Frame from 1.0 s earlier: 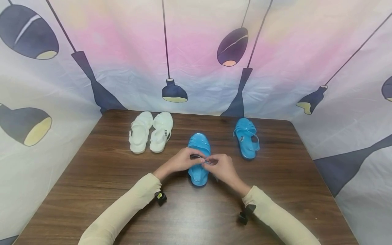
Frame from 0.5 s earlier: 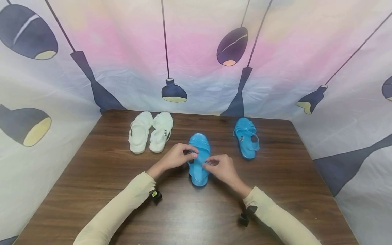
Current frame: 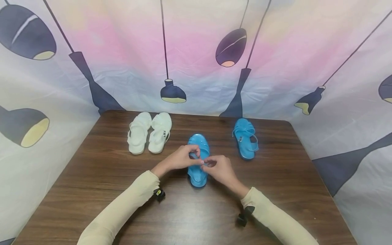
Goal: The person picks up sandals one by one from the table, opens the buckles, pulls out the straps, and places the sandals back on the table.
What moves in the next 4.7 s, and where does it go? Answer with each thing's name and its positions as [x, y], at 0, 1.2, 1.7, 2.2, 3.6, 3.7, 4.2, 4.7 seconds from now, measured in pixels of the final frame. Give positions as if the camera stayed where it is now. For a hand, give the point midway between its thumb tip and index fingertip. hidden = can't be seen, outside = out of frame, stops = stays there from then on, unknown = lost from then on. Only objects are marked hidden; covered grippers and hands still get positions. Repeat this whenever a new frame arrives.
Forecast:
left hand: [197, 161] [196, 164] [190, 161] [195, 165] [202, 159] [202, 158] [193, 152] [186, 161]
right hand: [197, 165] [197, 165] [198, 165] [198, 165] [211, 164] [212, 163] [204, 163] [199, 165]

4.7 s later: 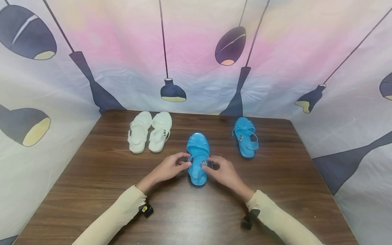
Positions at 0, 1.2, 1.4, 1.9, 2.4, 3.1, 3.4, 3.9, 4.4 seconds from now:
blue sandal: [198, 159] [200, 158] [202, 156] [210, 148] [225, 137] [248, 131] [258, 128] [268, 131] [267, 134]
left hand: [186, 160] [192, 162] [193, 159] [202, 153] [215, 141] [228, 140] [234, 140] [238, 140] [237, 141]
right hand: [199, 164] [201, 162] [203, 160] [212, 153] [229, 142] [254, 134] [264, 133] [273, 135] [271, 138]

